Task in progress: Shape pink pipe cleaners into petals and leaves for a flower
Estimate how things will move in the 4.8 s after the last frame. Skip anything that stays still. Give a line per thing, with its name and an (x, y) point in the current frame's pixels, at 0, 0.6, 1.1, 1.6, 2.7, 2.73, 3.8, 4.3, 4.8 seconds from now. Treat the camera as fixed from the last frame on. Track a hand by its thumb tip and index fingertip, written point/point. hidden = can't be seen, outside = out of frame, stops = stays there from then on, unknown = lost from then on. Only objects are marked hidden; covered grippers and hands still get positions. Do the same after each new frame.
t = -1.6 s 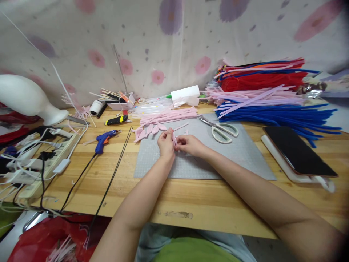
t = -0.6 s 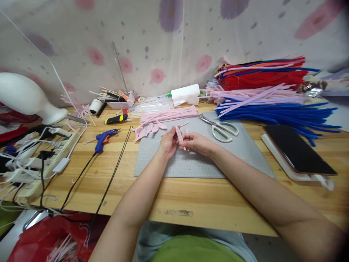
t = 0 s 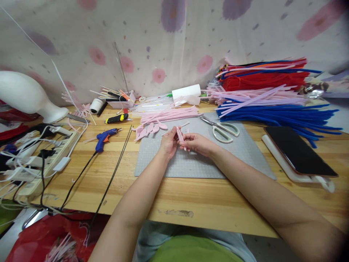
left hand: (175, 126)/(181, 129) (177, 127)/(179, 131) (179, 127)/(178, 132) (178, 127)/(182, 130) (181, 128)/(182, 131) (180, 127)/(182, 130) (184, 133)/(180, 133) (178, 130)/(178, 130) (182, 129)/(184, 131)
right hand: (179, 144)/(180, 144) (179, 146)/(180, 145) (179, 147)/(180, 146) (181, 137)/(183, 142) (181, 137)/(182, 142) (181, 136)/(182, 141) (190, 134)/(185, 127) (186, 132)/(184, 131) (186, 133)/(184, 135)

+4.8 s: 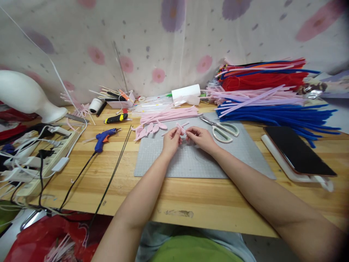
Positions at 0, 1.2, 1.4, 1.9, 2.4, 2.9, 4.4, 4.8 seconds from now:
bunch of short pink pipe cleaners: (182, 132) (173, 131) (171, 129) (174, 130) (173, 130) (176, 130) (188, 132) (189, 133)
small folded pink pipe cleaner: hidden (188, 138) (188, 138) (188, 138) (190, 130) (192, 126) hidden hidden
short pink pipe cleaner piece: hidden (198, 123) (196, 131) (197, 132) hidden hidden hidden hidden
left hand: (182, 129)/(184, 131) (175, 131)/(171, 129) (171, 131)/(171, 126) (173, 129)/(173, 127) (172, 125)/(174, 130) (175, 127)/(177, 127) (186, 134)/(187, 135) (188, 135)/(187, 137)
right hand: (186, 133)/(184, 135) (197, 129)/(195, 125) (195, 132)/(194, 127) (200, 131)/(196, 125) (191, 132)/(189, 132) (192, 128)/(194, 128) (192, 127)/(195, 128) (191, 125)/(190, 126)

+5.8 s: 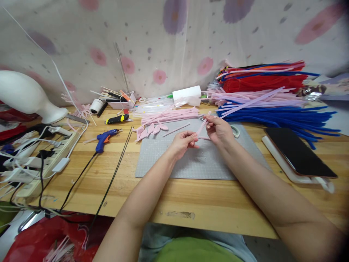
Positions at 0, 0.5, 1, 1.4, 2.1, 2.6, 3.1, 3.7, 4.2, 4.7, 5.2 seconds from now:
bunch of short pink pipe cleaners: (201, 127) (200, 128) (189, 127) (186, 128) (191, 130) (190, 128) (196, 125) (198, 127) (192, 127) (193, 129) (190, 133)
left hand: (200, 134)/(197, 135) (199, 134)/(196, 136) (189, 129)/(191, 133) (189, 129)/(188, 134) (189, 130)/(195, 136) (193, 135)/(193, 135) (193, 135)/(194, 134) (192, 131)/(193, 136) (190, 133)/(190, 138) (189, 134)/(190, 139) (191, 132)/(193, 133)
right hand: (205, 117)/(209, 117) (203, 115)/(206, 116) (190, 127)/(190, 125) (192, 126)/(192, 120) (191, 125)/(191, 128) (194, 124)/(195, 117) (198, 119)/(198, 115) (195, 121)/(199, 118) (192, 120)/(189, 128) (195, 118)/(192, 126) (189, 125)/(186, 127)

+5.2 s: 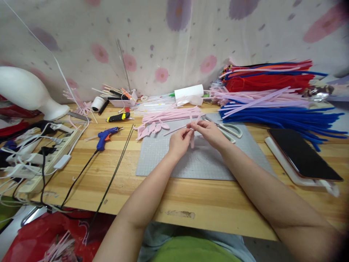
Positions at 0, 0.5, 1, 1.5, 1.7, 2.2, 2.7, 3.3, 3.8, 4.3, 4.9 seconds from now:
bunch of short pink pipe cleaners: (192, 132) (193, 124) (188, 133) (180, 130) (180, 130) (178, 131) (184, 132) (191, 132) (194, 129) (191, 132) (192, 131)
short pink pipe cleaner piece: (206, 138) (206, 138) (206, 138) (204, 138) (202, 139) (199, 138) (193, 131) hidden hidden hidden hidden
left hand: (193, 132)/(194, 132) (194, 129)/(193, 132) (191, 130)/(191, 133) (183, 128)/(182, 132) (182, 129)/(181, 133) (180, 128)/(180, 130) (186, 131)/(186, 133) (192, 133)/(190, 134) (191, 135)/(191, 135) (191, 136)/(190, 136) (192, 136)/(193, 134)
right hand: (191, 124)/(188, 126) (192, 124)/(192, 129) (200, 117)/(198, 115) (206, 138)/(205, 136) (200, 140)/(199, 137) (201, 139)/(197, 138) (194, 130)/(196, 127) (200, 119)/(204, 121) (197, 125)/(197, 118) (192, 130)/(188, 126) (193, 124)/(196, 127)

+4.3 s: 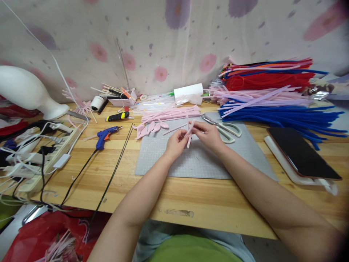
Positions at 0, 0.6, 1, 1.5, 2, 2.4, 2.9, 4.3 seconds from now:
bunch of short pink pipe cleaners: (190, 132) (191, 131) (194, 129) (206, 123) (196, 128) (193, 136) (188, 140) (171, 133)
short pink pipe cleaner piece: hidden hidden hidden (203, 144) (203, 144) hidden hidden (184, 132)
left hand: (190, 135)/(190, 135) (191, 135)/(192, 133) (191, 138)/(191, 136) (189, 139)/(191, 132) (184, 132)/(186, 130) (183, 128)/(184, 130) (183, 127)/(181, 130) (163, 119)/(164, 125)
right hand: (191, 129)/(187, 126) (192, 123)/(195, 127) (196, 119)/(198, 122) (208, 112)/(209, 115) (194, 127)/(194, 129) (186, 128)/(187, 130) (180, 134)/(184, 130) (191, 135)/(192, 136)

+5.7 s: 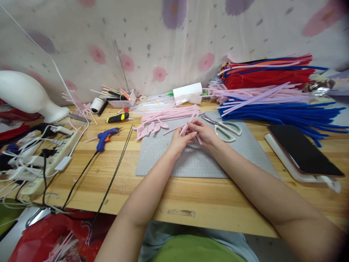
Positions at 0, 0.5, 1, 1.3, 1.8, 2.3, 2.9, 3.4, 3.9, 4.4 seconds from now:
bunch of short pink pipe cleaners: (191, 126) (193, 130) (193, 130) (191, 132) (193, 131) (180, 128) (179, 127) (183, 128) (186, 123) (196, 121)
left hand: (197, 133)/(191, 128) (199, 138)/(195, 131) (197, 141)/(194, 133) (188, 127)/(187, 130) (190, 130)/(188, 128) (181, 126)/(180, 129) (179, 125)/(177, 128) (184, 125)/(190, 128) (187, 126)/(189, 133) (193, 132)/(194, 138)
right hand: (188, 124)/(191, 126) (194, 119)/(198, 121) (194, 119)/(198, 121) (191, 122)/(195, 123) (192, 120)/(194, 122) (183, 130)/(186, 134) (180, 132)/(184, 140) (182, 134)/(183, 141) (188, 127)/(187, 127) (194, 118)/(198, 125)

